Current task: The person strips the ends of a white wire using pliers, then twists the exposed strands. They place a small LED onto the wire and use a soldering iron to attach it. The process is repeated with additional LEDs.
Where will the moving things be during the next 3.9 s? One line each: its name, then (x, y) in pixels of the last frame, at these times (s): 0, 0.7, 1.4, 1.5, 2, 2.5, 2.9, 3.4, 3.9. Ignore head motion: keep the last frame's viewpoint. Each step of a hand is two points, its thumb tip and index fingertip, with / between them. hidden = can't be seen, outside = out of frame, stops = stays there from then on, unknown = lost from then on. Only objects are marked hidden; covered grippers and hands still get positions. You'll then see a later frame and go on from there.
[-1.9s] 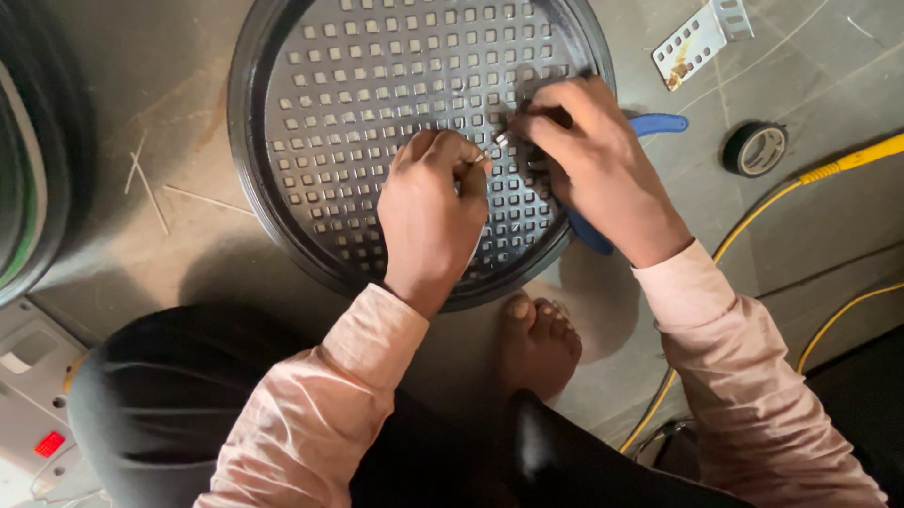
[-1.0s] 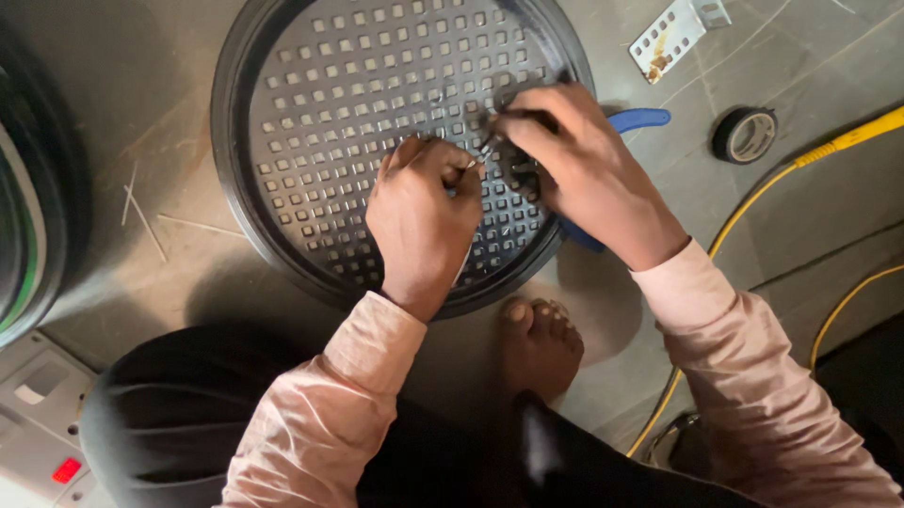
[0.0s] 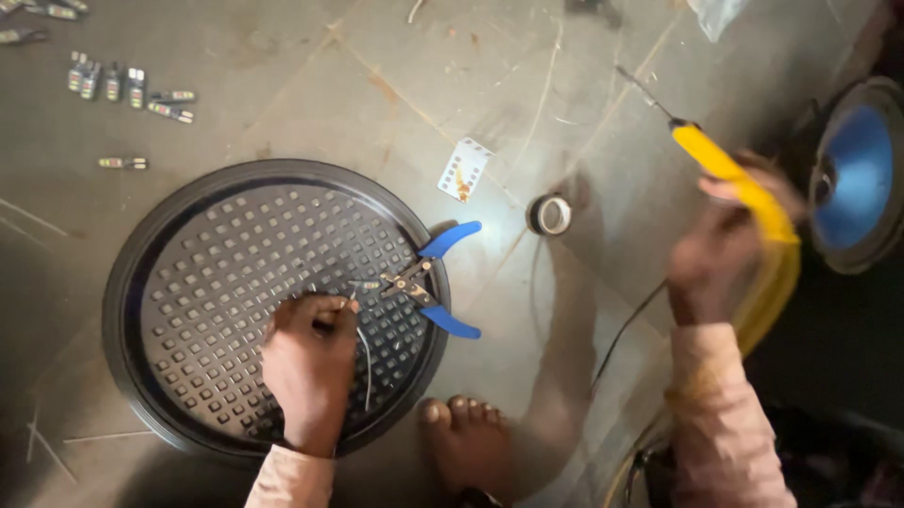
yellow soldering iron: (709, 155) (585, 145) (585, 144) (583, 147) (599, 160) (592, 163) (587, 164) (583, 164) (609, 166)
right hand: (721, 194)/(735, 179) (621, 132)/(642, 128) (618, 133)/(637, 132) (616, 137)/(636, 138) (636, 155)/(647, 160) (628, 160)/(639, 163) (625, 162)/(636, 165) (619, 161)/(632, 164) (652, 166)/(655, 160)

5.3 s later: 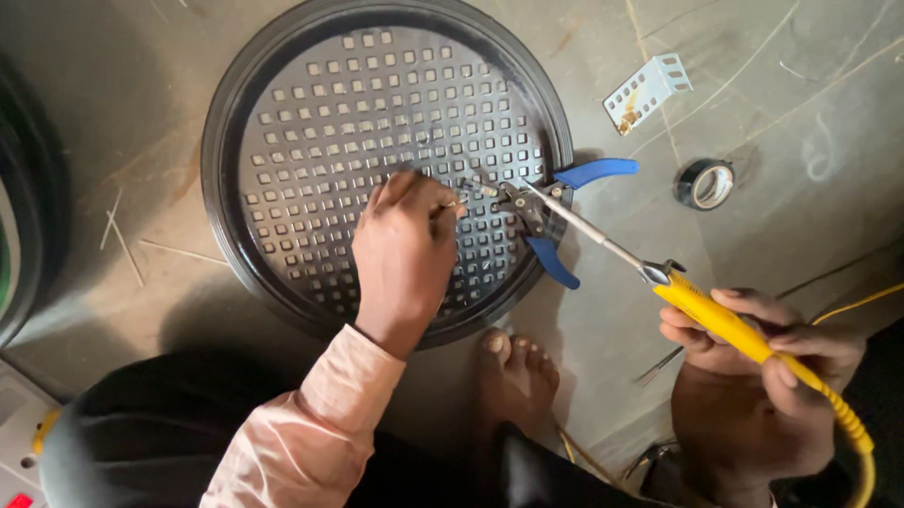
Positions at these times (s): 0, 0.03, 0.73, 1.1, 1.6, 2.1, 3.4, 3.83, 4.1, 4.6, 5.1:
yellow soldering iron: (703, 310) (704, 311) (710, 296) (677, 298) (669, 296) (653, 287) (632, 279) (629, 278) (627, 278) (614, 293) (608, 300)
white wire: (455, 206) (455, 207) (445, 225) (442, 221) (460, 220) (459, 220) (458, 218) stops
small LED bulb: (486, 189) (486, 189) (477, 176) (468, 169) stops
left hand: (448, 209)/(449, 207) (448, 209)/(450, 207) (452, 217)/(454, 207) (449, 213)/(448, 210) (462, 223)/(459, 216) stops
right hand: (793, 361)/(782, 350) (793, 365)/(780, 352) (808, 344)/(776, 329) (772, 340)/(746, 333) (736, 338)/(726, 317) (718, 320)/(715, 301) (690, 312)/(686, 303) (685, 313)/(681, 304) (679, 314)/(679, 299) (654, 330)/(666, 320) (645, 341)/(665, 330)

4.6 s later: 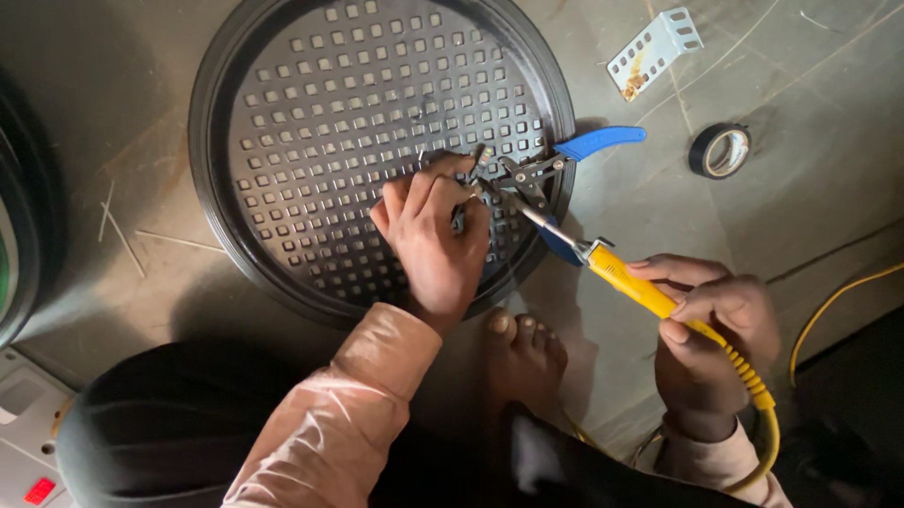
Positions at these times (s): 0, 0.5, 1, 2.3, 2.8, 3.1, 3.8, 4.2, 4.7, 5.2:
yellow soldering iron: (629, 284) (622, 291) (621, 291) (629, 291) (628, 292) (629, 292) (631, 291) (630, 295) (629, 294) (776, 270)
right hand: (669, 323)/(681, 313) (659, 333)/(680, 323) (660, 336)/(681, 325) (667, 336)/(684, 322) (667, 336)/(683, 324) (668, 333)/(681, 323) (668, 332)/(682, 324) (664, 337)/(681, 327) (668, 340)/(683, 328) (840, 322)/(840, 293)

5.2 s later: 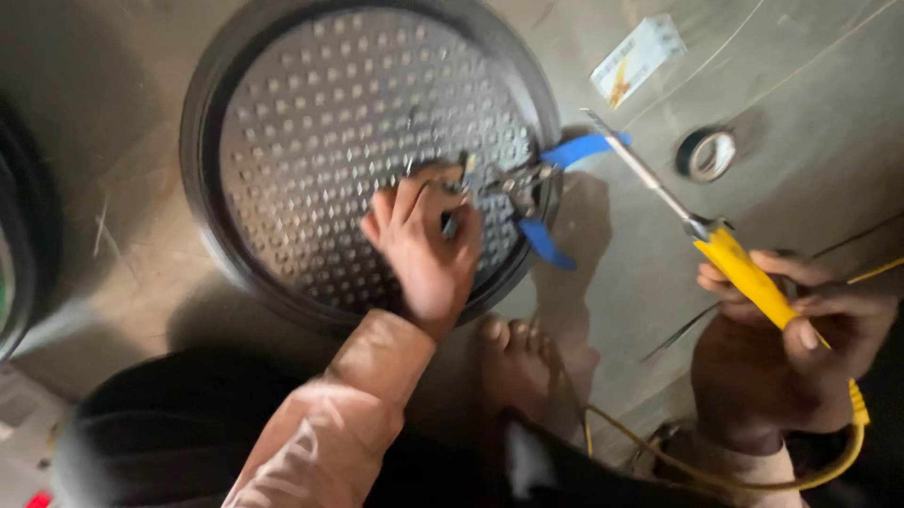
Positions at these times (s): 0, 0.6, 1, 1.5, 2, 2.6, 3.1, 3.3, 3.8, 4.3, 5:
yellow soldering iron: (739, 268) (790, 185) (761, 156) (725, 161) (727, 157) (730, 223) (638, 283) (631, 283) stops
right hand: (799, 314)/(797, 286) (828, 241)/(816, 209) (803, 197)/(789, 165) (769, 195)/(750, 169) (782, 182)/(758, 160) (800, 256)/(765, 230) (690, 330)/(665, 306) (682, 325)/(654, 293) (676, 320)/(651, 290) (676, 331)/(650, 306) (675, 324)/(654, 313)

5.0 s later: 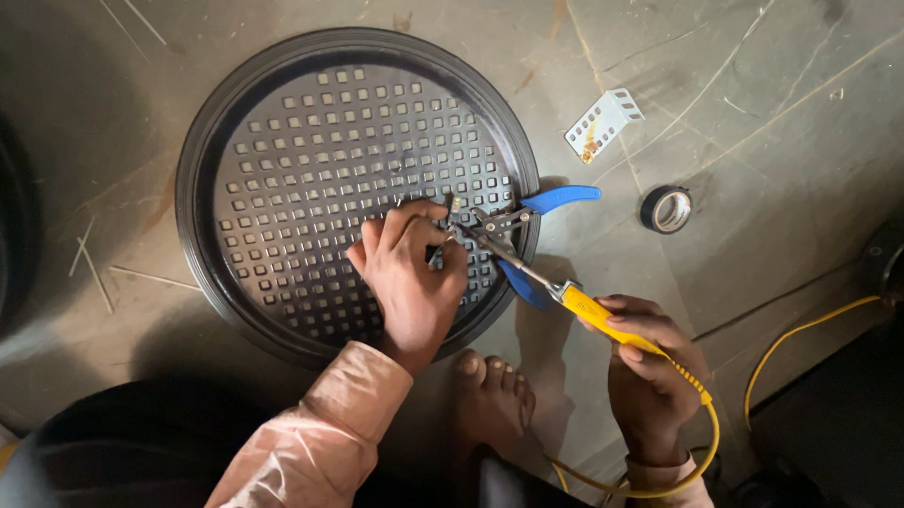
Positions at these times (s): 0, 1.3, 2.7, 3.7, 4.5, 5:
yellow soldering iron: (595, 313) (613, 312) (726, 199) (728, 189) (739, 243) (687, 292)
right hand: (635, 355)/(617, 345) (656, 347)/(631, 330) (776, 237)/(754, 211) (781, 219)/(761, 197) (793, 279)/(766, 253) (744, 309)/(711, 287)

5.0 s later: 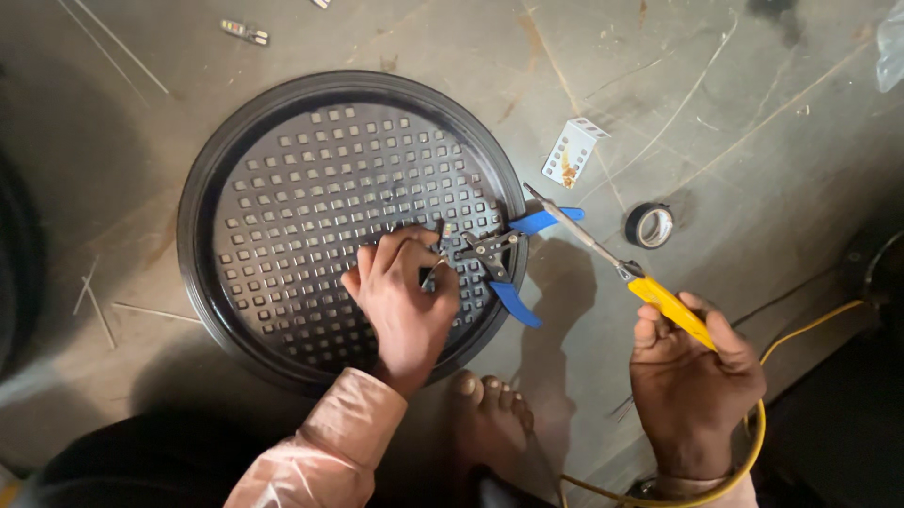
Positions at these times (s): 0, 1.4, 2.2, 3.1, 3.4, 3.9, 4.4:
yellow soldering iron: (667, 303) (642, 259) (499, 167) (493, 173) (547, 200) (591, 323) (575, 318)
white wire: (439, 262) hidden (442, 249) (438, 251) (446, 248) (441, 241) (436, 243)
left hand: (440, 267)/(438, 264) (435, 279)/(439, 245) (439, 263)/(439, 250) (438, 257)/(434, 255) (438, 254)/(434, 253) stops
right hand: (721, 317)/(688, 298) (684, 318)/(672, 284) (490, 235)/(465, 219) (495, 243)/(472, 231) (538, 251)/(531, 231) (628, 360)/(623, 327) (605, 344)/(598, 323)

